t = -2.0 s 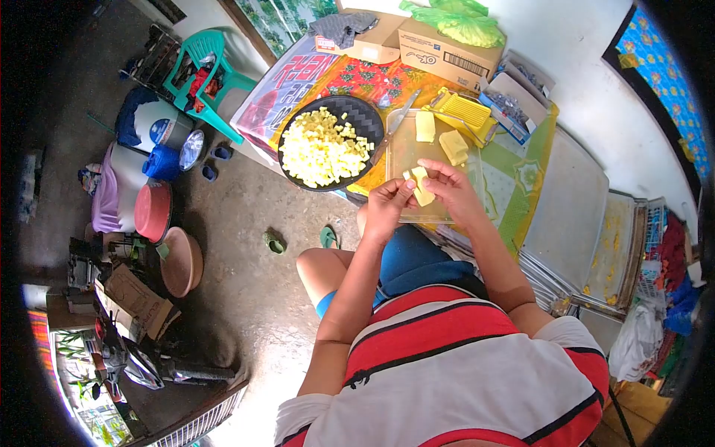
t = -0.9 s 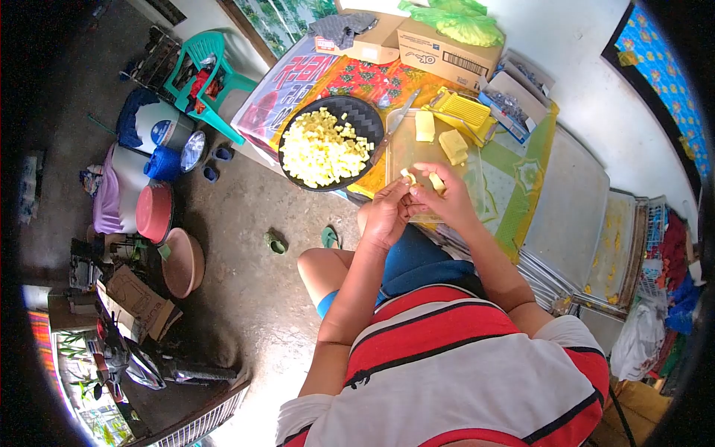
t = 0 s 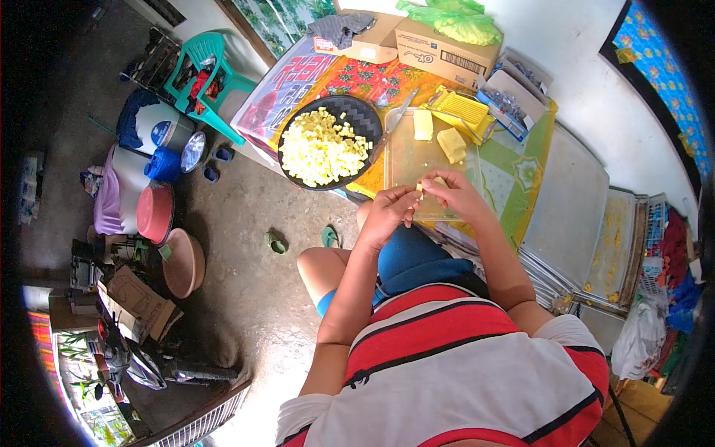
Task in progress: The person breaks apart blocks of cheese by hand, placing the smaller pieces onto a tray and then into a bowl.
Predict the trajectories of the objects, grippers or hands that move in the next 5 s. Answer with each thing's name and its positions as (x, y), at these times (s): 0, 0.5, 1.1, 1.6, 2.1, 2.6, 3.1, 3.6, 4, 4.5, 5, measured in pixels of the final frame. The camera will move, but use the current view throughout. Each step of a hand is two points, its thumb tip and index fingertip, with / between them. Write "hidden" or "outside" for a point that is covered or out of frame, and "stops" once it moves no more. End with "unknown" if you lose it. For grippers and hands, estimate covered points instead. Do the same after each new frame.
yellow cheese block, cut into cubes: (439, 182) (438, 179) (425, 185) (415, 188) (411, 193) (423, 184) (431, 185) (433, 187) (430, 188) (432, 189) (436, 197)
left hand: (416, 194)/(421, 197) (416, 192)/(419, 194) (384, 188)/(390, 184) (397, 202)/(397, 203) (394, 196)/(393, 202) (400, 186)/(401, 188) (396, 182)/(399, 189) (399, 183)/(402, 192) (398, 184)/(400, 194) (402, 182)/(407, 192) (410, 197)/(413, 191)
right hand: (425, 184)/(420, 185) (423, 182)/(420, 184) (412, 189)/(413, 186) (409, 193)/(408, 187) (409, 200)/(406, 193) (409, 190)/(405, 179) (414, 190)/(410, 179) (414, 189)/(412, 176) (412, 193)/(408, 176) (412, 190)/(409, 175) (416, 199)/(410, 181)

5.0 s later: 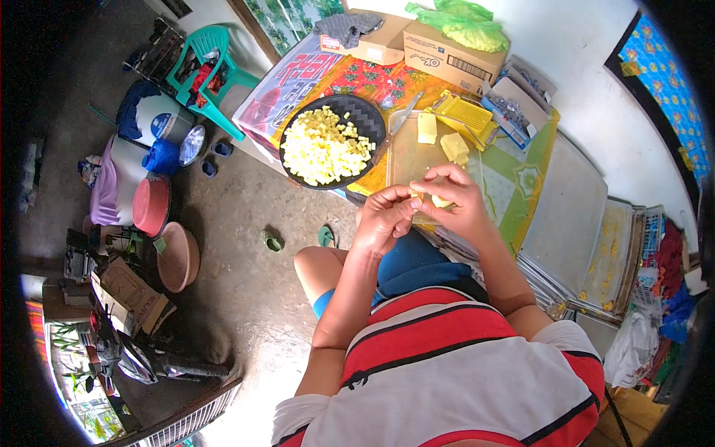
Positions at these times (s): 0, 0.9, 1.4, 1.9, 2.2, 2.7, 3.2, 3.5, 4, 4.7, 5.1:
yellow cheese block, cut into cubes: (441, 201) (372, 140) (414, 152) (416, 158) (420, 155) (426, 150) (418, 156) (412, 157) (411, 165) (415, 160) (424, 158)
left hand: (415, 200)/(418, 194) (356, 190)/(366, 185) (310, 135)/(307, 130) (399, 153)/(406, 160) (410, 169)/(411, 170) (393, 167)/(403, 166) (345, 149)/(335, 142) (391, 150)/(395, 154) (405, 162)/(409, 167) (392, 161)/(401, 176) (394, 165)/(403, 177)
right hand: (421, 202)/(416, 185) (365, 147)/(360, 135) (415, 144)/(412, 135) (420, 156)/(418, 136) (422, 155)/(422, 133) (433, 147)/(429, 130) (424, 154)/(421, 136) (417, 157)/(416, 135) (416, 164)/(415, 141) (422, 156)/(414, 140) (415, 157)/(411, 152)

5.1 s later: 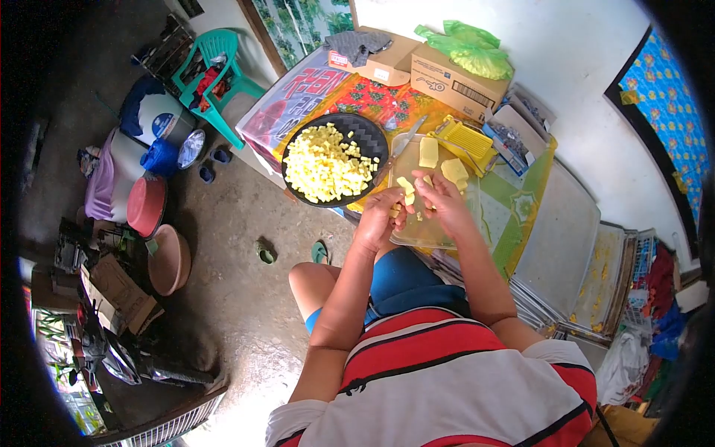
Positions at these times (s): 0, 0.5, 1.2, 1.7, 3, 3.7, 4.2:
yellow cheese block, cut into cubes: (428, 184) (431, 181) (433, 184) (430, 180) (431, 184) (443, 196) (431, 196)
left hand: (398, 189)/(406, 201) (412, 201)/(416, 197) (413, 203)/(419, 200) (397, 188)/(404, 192) (360, 165)/(370, 154) (371, 166)/(403, 156) (366, 168)/(407, 166)
right hand: (419, 182)/(415, 177) (423, 184)/(424, 182) (419, 189)/(423, 185) (415, 182)/(419, 179) (419, 183)/(420, 170) (439, 172)/(436, 168) (413, 197)/(411, 191)

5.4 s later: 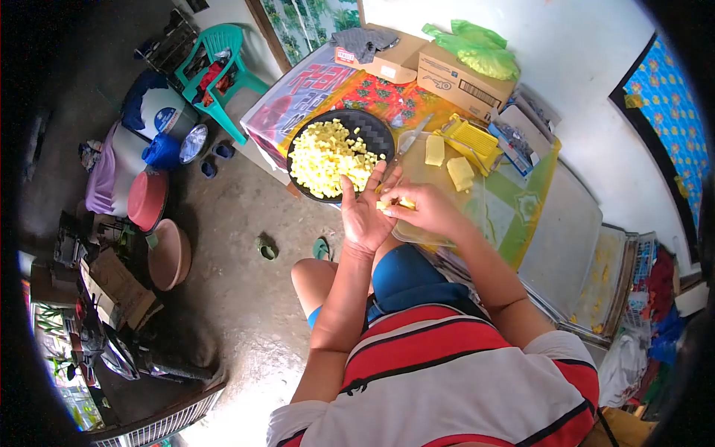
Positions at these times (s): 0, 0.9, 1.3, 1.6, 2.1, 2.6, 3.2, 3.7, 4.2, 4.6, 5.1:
yellow cheese block, cut into cubes: (407, 203) (426, 194) (428, 190) (425, 192) (422, 196) (384, 155) (423, 198) (440, 202) (433, 216) (441, 215) (447, 208)
left hand: (342, 178)/(387, 164) (391, 189)/(401, 190) (384, 186)/(400, 188) (394, 185)/(401, 191) (382, 184)/(395, 187) (362, 190)/(374, 190) (394, 197)/(399, 202) (375, 190)/(409, 192) (379, 192)/(406, 186) (404, 207)/(414, 213) (405, 211)/(415, 204)
right hand: (390, 213)/(388, 200) (409, 194)/(406, 183) (406, 194)/(402, 180) (405, 195)/(398, 182) (411, 174)/(396, 174) (369, 152)/(373, 155) (402, 205)/(397, 194) (420, 204)/(417, 197) (413, 220)/(413, 208) (421, 217)/(419, 205) (428, 212)/(420, 200)

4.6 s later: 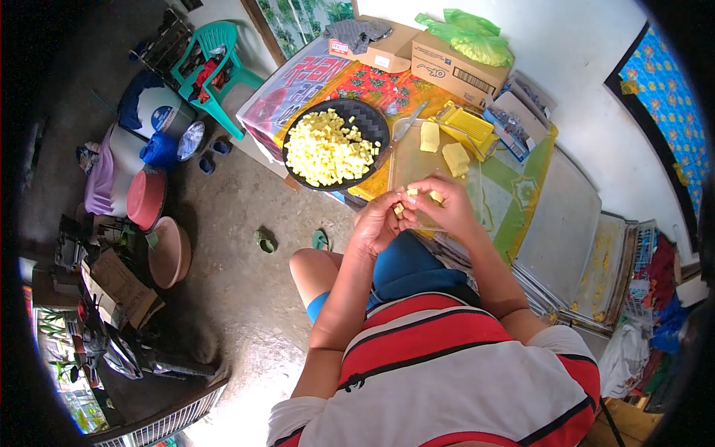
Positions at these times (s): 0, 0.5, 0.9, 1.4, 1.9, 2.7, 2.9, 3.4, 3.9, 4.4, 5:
right hand: (415, 199)/(413, 187) (422, 194)/(414, 183) (427, 190)/(418, 179) (418, 195)/(412, 179) (414, 195)/(411, 183) (415, 192)/(410, 189) (416, 191)/(410, 188) (415, 194)/(410, 183) (412, 201)/(408, 189) stops

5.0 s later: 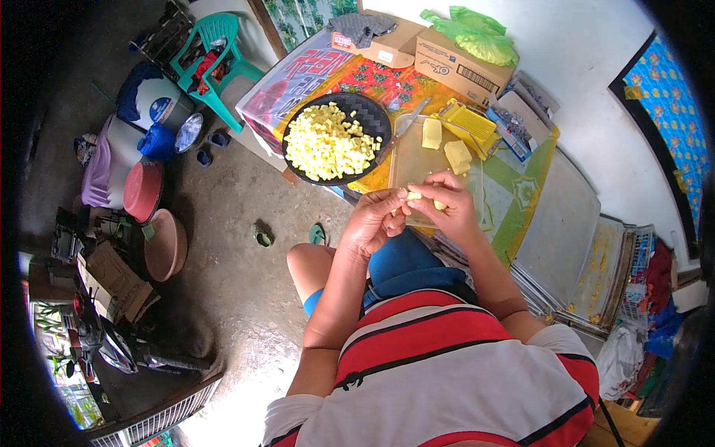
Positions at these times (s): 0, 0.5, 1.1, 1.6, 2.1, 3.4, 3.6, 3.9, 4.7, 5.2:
yellow cheese block, cut into cubes: (439, 205) (436, 204) (440, 203) (441, 200) (439, 205) (436, 193) (432, 192) (439, 192) (438, 183) (442, 184)
left hand: (400, 190)/(404, 203) (396, 188)/(401, 200) (392, 185)/(408, 205) (403, 190)/(410, 199) (409, 195)/(410, 204) (400, 194)/(404, 198) (394, 193)/(399, 195) (393, 187)/(403, 194) (410, 181)/(412, 185) (412, 184)/(410, 176)
right hand: (414, 203)/(413, 186) (411, 207)/(410, 184) (416, 202)/(415, 190) (415, 204)/(416, 186) (415, 208)/(413, 190) (417, 197)/(417, 175) (443, 178)/(429, 169) (442, 181)/(430, 169) (424, 179)/(421, 179) (440, 177)/(435, 169)

